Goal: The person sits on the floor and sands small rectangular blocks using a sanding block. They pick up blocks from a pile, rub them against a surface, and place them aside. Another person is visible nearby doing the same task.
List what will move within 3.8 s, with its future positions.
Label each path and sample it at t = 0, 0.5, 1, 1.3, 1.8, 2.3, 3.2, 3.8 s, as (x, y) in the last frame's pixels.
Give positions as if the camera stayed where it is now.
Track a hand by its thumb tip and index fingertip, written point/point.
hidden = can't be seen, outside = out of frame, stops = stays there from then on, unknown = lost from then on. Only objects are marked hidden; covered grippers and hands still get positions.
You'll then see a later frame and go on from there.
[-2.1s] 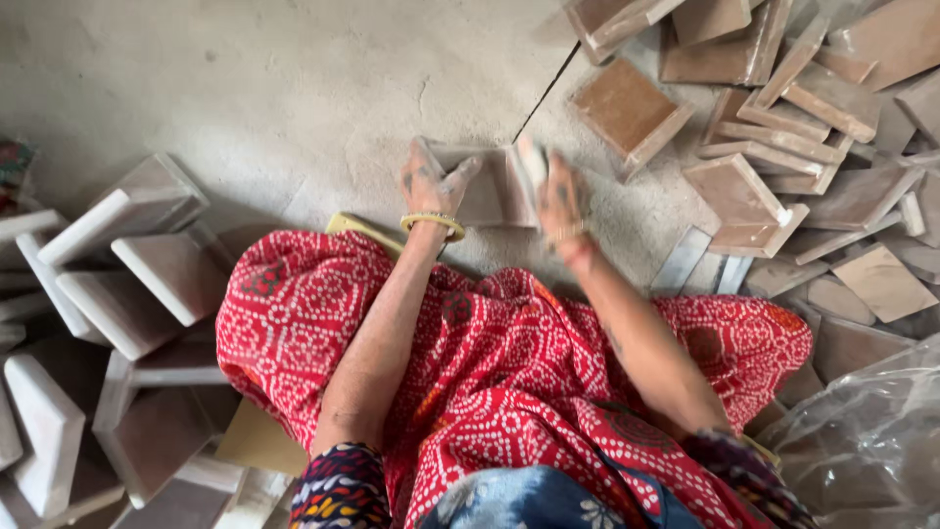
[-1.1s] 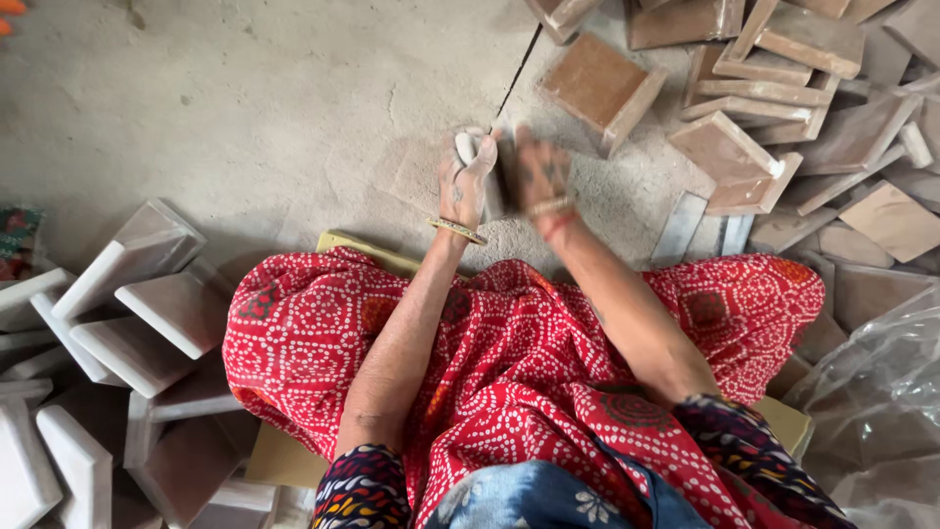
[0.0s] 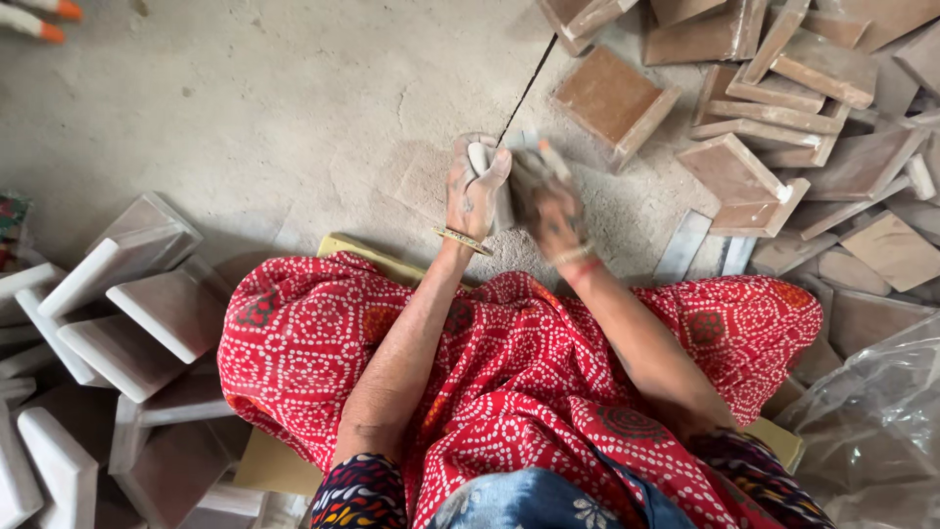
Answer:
L-shaped brown stone block: (502, 188) (511, 187) (512, 186) (495, 175) (487, 177) (499, 176) (497, 176) (513, 164)
pale gray sanding block: (526, 153) (531, 156) (531, 169) (527, 197) (488, 161) (464, 151) (470, 171) (497, 121)
left hand: (509, 150)/(494, 143) (518, 147)/(500, 139) (521, 142)/(502, 132) (460, 137)/(471, 135) (420, 136)/(471, 134) (427, 129)/(480, 140) (433, 129)/(466, 121) (461, 117)/(462, 88)
right hand: (522, 196)/(521, 166) (517, 227)/(511, 179) (524, 240)/(513, 194) (531, 250)/(527, 218) (472, 230)/(471, 191) (456, 219)/(454, 190) (463, 240)/(465, 205) (485, 197)/(486, 164)

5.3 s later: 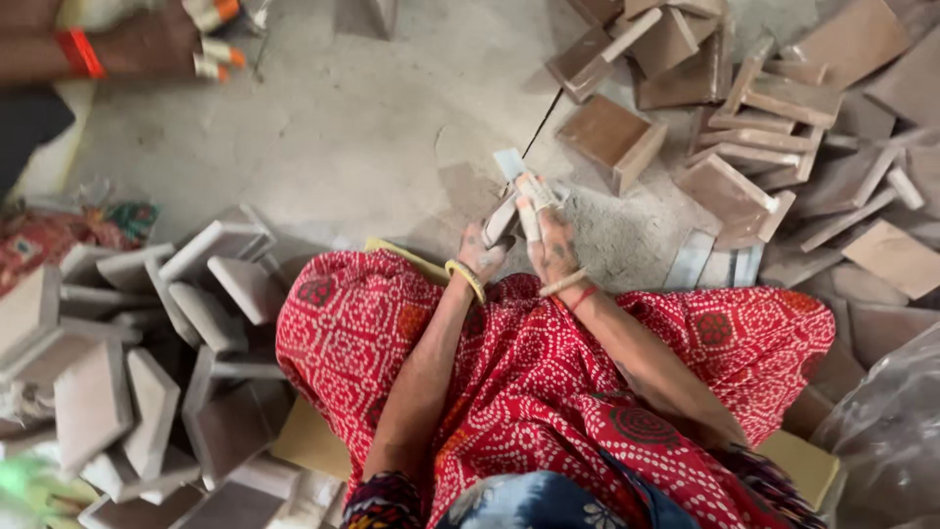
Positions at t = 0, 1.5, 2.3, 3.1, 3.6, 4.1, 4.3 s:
L-shaped brown stone block: (508, 213) (516, 213) (531, 207) (551, 223) (556, 230) (559, 230) (566, 238)
pale gray sanding block: (513, 168) (551, 183) (570, 182) (560, 170) (550, 185) (608, 202) (565, 189)
left hand: (509, 240)/(511, 219) (512, 240)/(502, 215) (520, 228)/(525, 190) (527, 230)/(537, 204) (537, 231)/(557, 211) (539, 231)/(544, 213) (543, 241)/(554, 222)
right hand: (523, 217)/(520, 191) (559, 222)/(574, 191) (567, 216)/(574, 207) (574, 197)/(583, 171) (585, 211)/(576, 182) (616, 218)/(619, 194) (579, 201)/(581, 175)

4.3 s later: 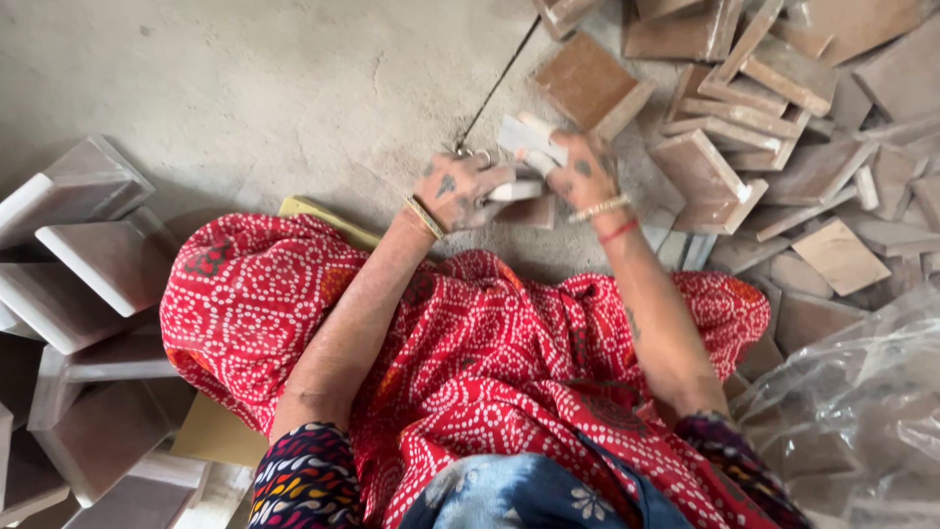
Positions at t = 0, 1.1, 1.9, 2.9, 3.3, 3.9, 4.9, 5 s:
L-shaped brown stone block: (521, 198) (512, 183) (448, 136) (471, 152) (473, 153) (471, 157) (478, 155) (480, 157)
pale gray sanding block: (526, 141) (556, 165) (554, 209) (518, 134) (513, 101) (515, 161) (526, 125) (521, 101)
left hand: (496, 200)/(510, 179) (495, 183)/(483, 159) (455, 170)/(397, 88) (480, 142)/(452, 113) (474, 144)/(439, 119) (464, 131)/(448, 103) (482, 172)/(451, 158) (482, 172)/(451, 157)
right hand: (540, 157)/(545, 126) (557, 200)/(565, 179) (552, 215)/(556, 201) (526, 149)/(534, 137) (523, 139)/(532, 114) (516, 190)/(528, 181) (525, 145)/(527, 134) (526, 141)/(532, 127)

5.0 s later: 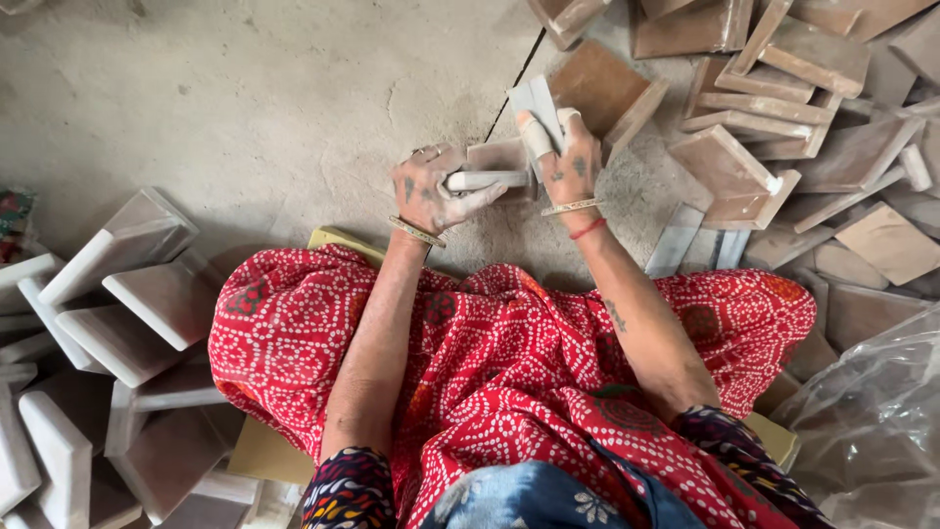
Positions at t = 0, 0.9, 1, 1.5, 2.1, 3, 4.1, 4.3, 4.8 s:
L-shaped brown stone block: (496, 170) (496, 171) (499, 167) (499, 164) (502, 151) (488, 152) stops
pale gray sanding block: (535, 110) (546, 156) (568, 197) (549, 126) (551, 132) (505, 175) (508, 130) (510, 133) (502, 152)
left hand: (500, 185)/(468, 173) (497, 183)/(466, 177) (496, 179)/(465, 178) (507, 181)/(485, 161) (513, 172)/(484, 154) (499, 207)/(484, 166) (488, 204)/(487, 155) (490, 212)/(489, 158) (496, 196)/(480, 155)
right hand: (543, 149)/(548, 135) (550, 182)/(556, 159) (570, 211)/(579, 186) (544, 165)/(551, 140) (539, 145)/(554, 130) (518, 201)/(517, 181) (520, 172)/(517, 134) (527, 172)/(518, 133) (517, 195)/(510, 166)

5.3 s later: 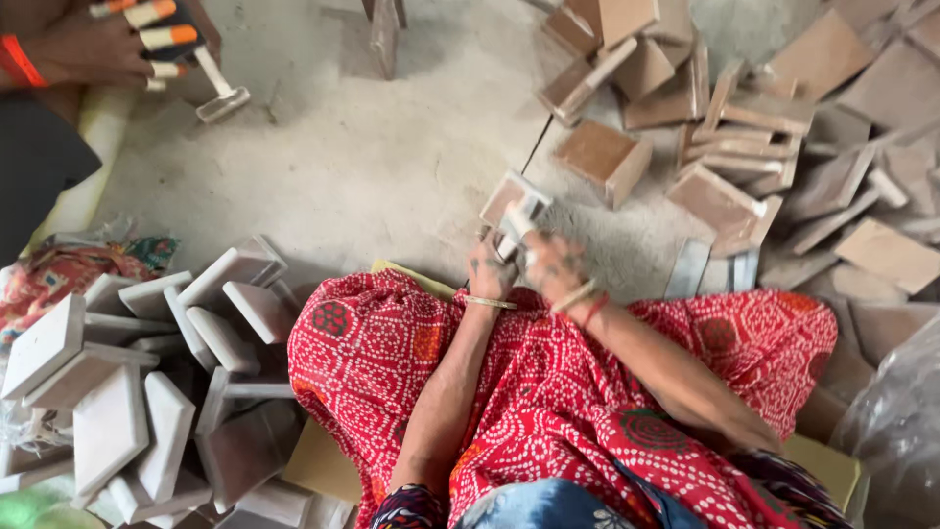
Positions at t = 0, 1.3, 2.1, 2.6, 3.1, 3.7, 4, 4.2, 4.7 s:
L-shaped brown stone block: (513, 210) (488, 229) (507, 230) (505, 212) (523, 216) (507, 244) (511, 225) (507, 218) (505, 220)
pale gray sanding block: (515, 223) (567, 224) (532, 211) (532, 192) (544, 189) (524, 239) (523, 219) (511, 203) (455, 193)
left hand: (524, 251)/(510, 222) (489, 231)/(476, 206) (523, 238)/(512, 207) (515, 231)/(518, 194) (535, 242)/(533, 212) (531, 274)/(505, 203) (536, 261)/(517, 200) (521, 222)/(500, 185) (464, 199)/(479, 182)
right hand: (535, 257)/(532, 242) (558, 239)/(553, 230) (540, 235)/(543, 198) (519, 204)/(536, 162) (534, 199)/(545, 177) (530, 249)/(527, 229) (537, 231)/(529, 214) (511, 216)/(501, 209) (467, 197)/(463, 171)

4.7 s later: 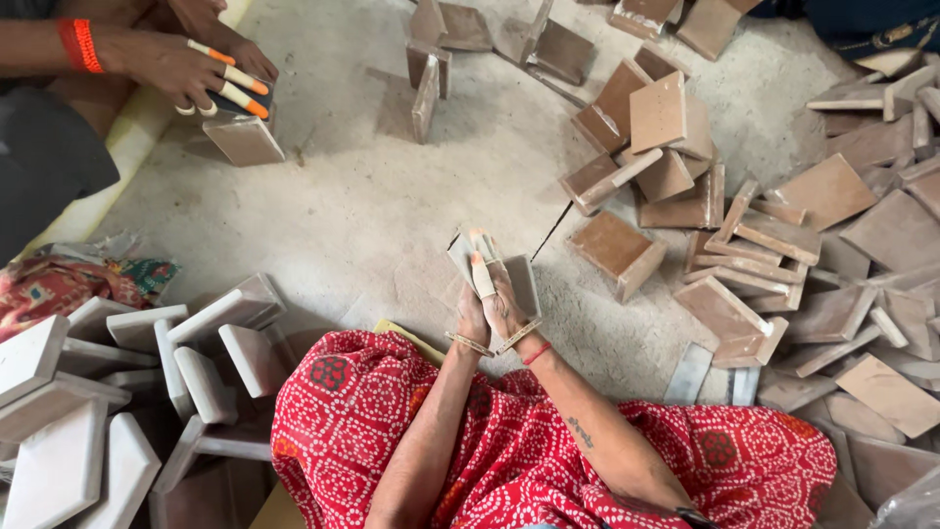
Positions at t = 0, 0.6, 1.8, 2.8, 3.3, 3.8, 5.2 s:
L-shaped brown stone block: (510, 291) (508, 291) (504, 289) (545, 262) (446, 230) (154, 304) hidden
pale gray sanding block: (466, 259) (485, 261) (510, 324) (557, 309) (578, 303) (573, 302) (531, 368)
left hand: (473, 264)/(489, 249) (471, 267)/(490, 262) (493, 266)/(487, 263) (557, 252)/(539, 233) (430, 254)/(401, 230) (188, 341)/(171, 337) (582, 260)/(570, 255)
right hand: (477, 266)/(477, 238) (488, 264)/(481, 254) (505, 353)/(517, 316) (563, 295)/(570, 281) (580, 312)/(581, 289) (579, 310)/(578, 290) (529, 344)/(539, 324)

